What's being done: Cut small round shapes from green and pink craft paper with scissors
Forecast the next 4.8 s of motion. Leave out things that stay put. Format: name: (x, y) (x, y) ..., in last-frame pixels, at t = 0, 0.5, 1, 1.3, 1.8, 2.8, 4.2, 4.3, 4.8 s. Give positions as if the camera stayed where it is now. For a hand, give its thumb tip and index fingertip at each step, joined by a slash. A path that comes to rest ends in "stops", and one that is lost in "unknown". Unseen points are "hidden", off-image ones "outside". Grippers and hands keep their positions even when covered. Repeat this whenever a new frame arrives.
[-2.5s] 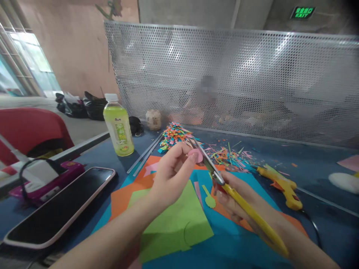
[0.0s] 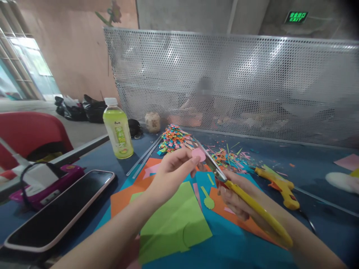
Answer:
left hand: (198, 158)/(199, 166) (193, 158)/(193, 168) (193, 158)/(193, 169) (192, 158)/(193, 168) (187, 153)/(189, 164) (187, 151)/(187, 161) (191, 152)/(191, 162) (190, 152)/(190, 161) (199, 155)/(198, 170)

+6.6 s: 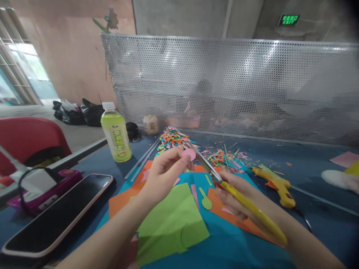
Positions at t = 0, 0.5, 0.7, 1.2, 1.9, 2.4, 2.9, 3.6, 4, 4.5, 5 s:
left hand: (190, 157)/(193, 168) (191, 159)/(192, 171) (190, 157)/(190, 169) (190, 160)/(190, 171) (189, 159)/(187, 170) (190, 156)/(189, 168) (192, 160)/(189, 176) (190, 159)/(187, 172) (183, 154)/(183, 165) (186, 155)/(186, 167) (187, 154)/(187, 164)

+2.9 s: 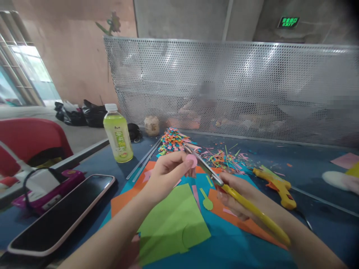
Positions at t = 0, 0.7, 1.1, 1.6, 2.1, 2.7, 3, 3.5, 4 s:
small pink paper circle: (192, 161) (191, 160) (189, 157) (191, 159) (191, 160) (191, 159) (187, 150) (205, 173) hidden
yellow-handled scissors: (223, 185) (221, 184) (221, 183) (223, 184) (221, 184) (221, 181) (223, 173) (226, 164) (220, 171)
left hand: (193, 161)/(191, 176) (191, 159)/(188, 172) (185, 155)/(185, 166) (188, 156)/(188, 167) (188, 155)/(188, 165) (190, 154)/(187, 163) (186, 148)/(184, 157) (204, 170)/(201, 178) (205, 177)/(200, 182)

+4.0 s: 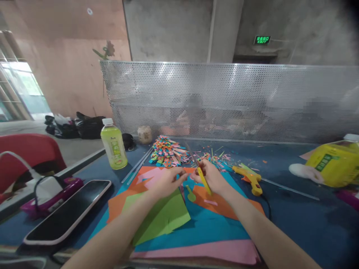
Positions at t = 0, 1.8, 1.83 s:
left hand: (188, 175)/(185, 181) (132, 191)/(125, 175) (132, 191)/(125, 175)

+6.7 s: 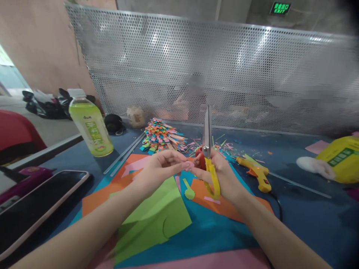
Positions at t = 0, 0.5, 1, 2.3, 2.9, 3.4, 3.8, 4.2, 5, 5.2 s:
small pink paper circle: (189, 165) (189, 163) (169, 147) (173, 153) (170, 152) (172, 153) (171, 152) (169, 151) (167, 149) (166, 149)
yellow-handled scissors: (208, 158) (209, 158) (192, 174) (196, 178) (196, 180) (195, 180) (194, 180) (193, 180) (191, 179) (190, 179)
left hand: (189, 163)/(187, 162) (187, 164)/(187, 161) (170, 150)/(164, 147) (173, 154)/(172, 158) (171, 153)/(168, 159) (172, 154)/(170, 160) (171, 153)/(170, 159) (169, 153)/(169, 158) (166, 149)/(167, 156) (164, 149)/(165, 155)
right hand: (187, 169)/(200, 160) (186, 167)/(199, 159) (175, 181)/(187, 177) (180, 181)/(185, 181) (182, 179)/(189, 183) unknown

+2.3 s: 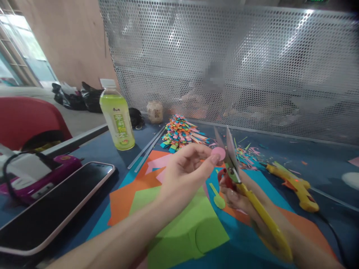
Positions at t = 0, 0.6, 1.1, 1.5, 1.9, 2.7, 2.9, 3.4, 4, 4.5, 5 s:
small pink paper circle: (219, 154) (217, 153) (218, 153) (218, 152) (216, 151) (214, 149) (213, 148) (210, 146) (212, 149) (212, 148) (210, 146)
left hand: (220, 155)/(217, 160) (218, 154)/(213, 160) (220, 155)/(216, 161) (219, 154)/(216, 160) (217, 153)/(215, 159) (213, 149)/(213, 156) (211, 148)/(211, 155) (206, 145)/(207, 149) (215, 149)/(209, 154) (213, 149)/(210, 152) (209, 145)/(205, 149)

